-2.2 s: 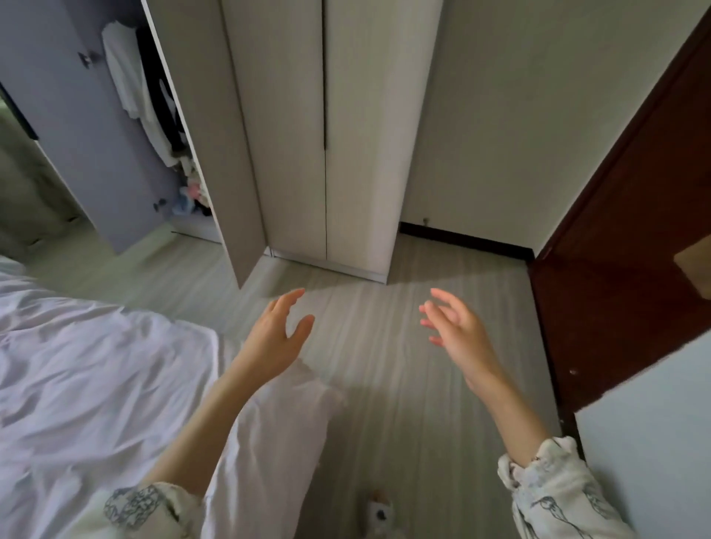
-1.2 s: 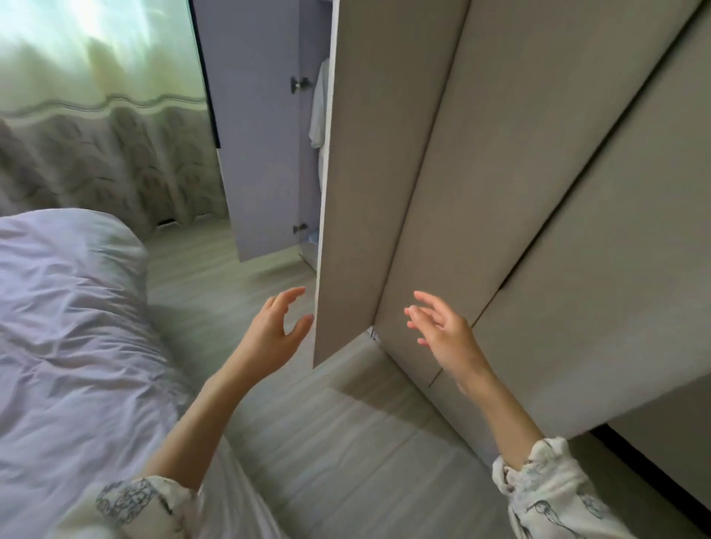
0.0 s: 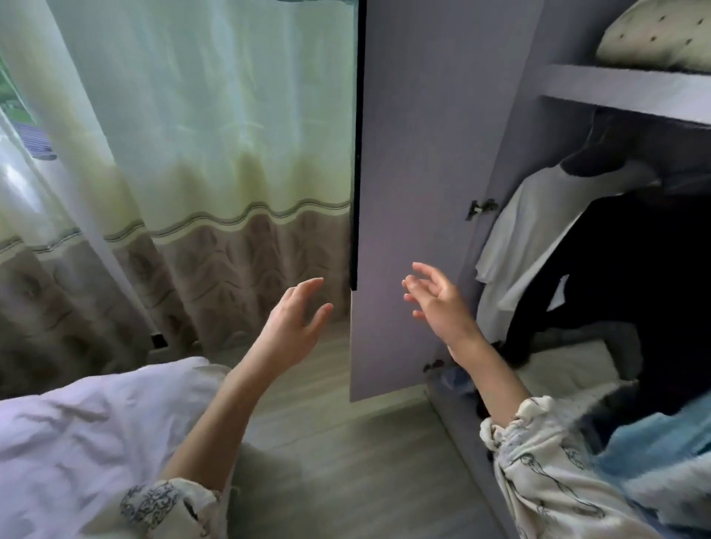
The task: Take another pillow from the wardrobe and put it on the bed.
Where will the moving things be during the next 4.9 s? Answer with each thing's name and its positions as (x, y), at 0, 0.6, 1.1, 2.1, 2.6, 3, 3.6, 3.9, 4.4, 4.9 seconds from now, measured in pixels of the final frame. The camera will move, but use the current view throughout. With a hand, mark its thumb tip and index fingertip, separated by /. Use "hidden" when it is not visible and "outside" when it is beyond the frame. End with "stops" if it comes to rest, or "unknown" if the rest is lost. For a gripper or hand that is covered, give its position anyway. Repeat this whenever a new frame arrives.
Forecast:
cream pillow with black polka dots: (667, 36) (667, 36) (667, 36) outside outside outside outside outside outside outside
left hand: (328, 306)/(322, 279) (514, 178)/(523, 162) (701, 71)/outside outside (659, 89)/(693, 34) (636, 124)/(666, 66) (648, 73)/(653, 58) (696, 62)/outside (698, 34)/(708, 4) (686, 41)/outside
right hand: (406, 275)/(408, 261) (611, 151)/(628, 141) outside outside outside outside outside outside outside outside

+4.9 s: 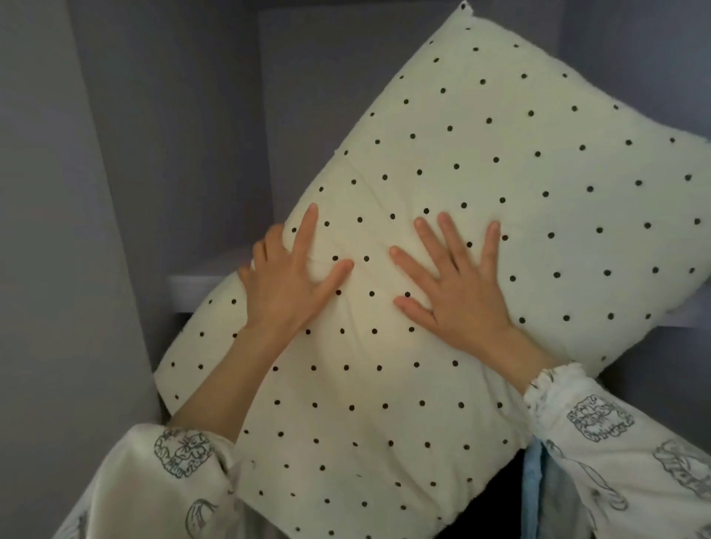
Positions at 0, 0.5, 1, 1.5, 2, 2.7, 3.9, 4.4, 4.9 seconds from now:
cream pillow with black polka dots: (433, 278) (448, 313) (449, 303) (447, 308) (441, 321) outside hidden hidden hidden
left hand: (346, 259)/(309, 204) (366, 304)/(329, 254) (369, 298)/(343, 253) (371, 300)/(332, 241) (370, 296)/(304, 216) (388, 465)/(286, 357) unknown
right hand: (397, 289)/(396, 239) (401, 308)/(381, 250) (498, 308)/(513, 256) (512, 312)/(624, 273) (540, 296)/(640, 273) (628, 470)/(700, 365) unknown

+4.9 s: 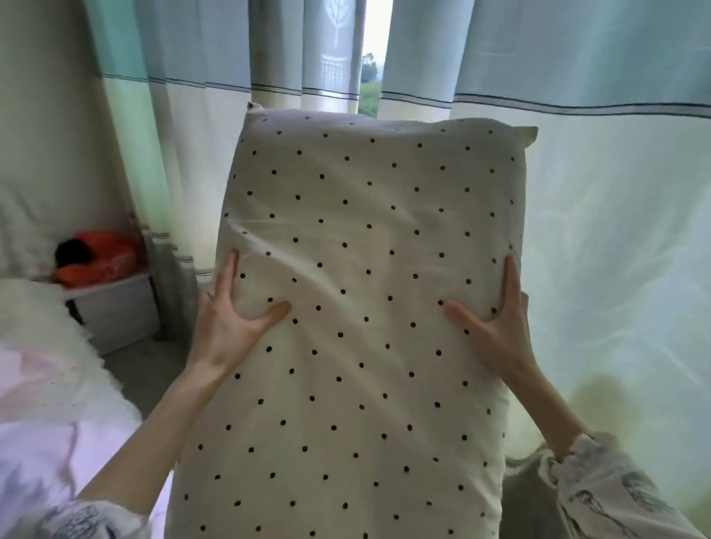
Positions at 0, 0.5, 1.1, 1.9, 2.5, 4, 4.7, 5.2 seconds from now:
cream pillow with black polka dots: (358, 333) (260, 290) (169, 253) (52, 202) outside outside outside outside
left hand: (292, 303)/(230, 241) (195, 279)/(127, 245) (108, 249)/(25, 233) outside outside outside outside outside
right hand: (442, 300)/(513, 250) (313, 253)/(341, 212) (201, 218)/(217, 186) (78, 174)/(89, 154) (14, 167)/(27, 150) outside outside outside

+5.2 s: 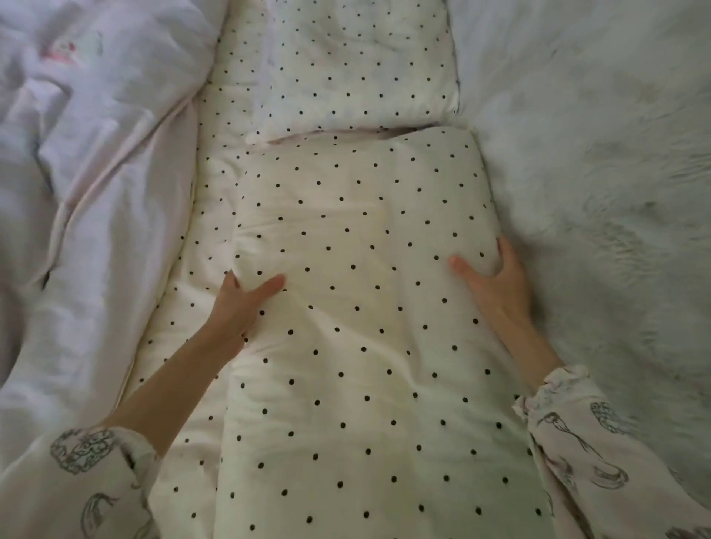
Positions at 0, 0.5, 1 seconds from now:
cream pillow with black polka dots: (372, 317) (370, 317) (376, 341)
left hand: (284, 276)/(265, 268) (290, 304)/(243, 280) (292, 405)/(246, 366)
right hand: (451, 255)/(497, 233) (454, 299)/(490, 271) (469, 400)/(521, 365)

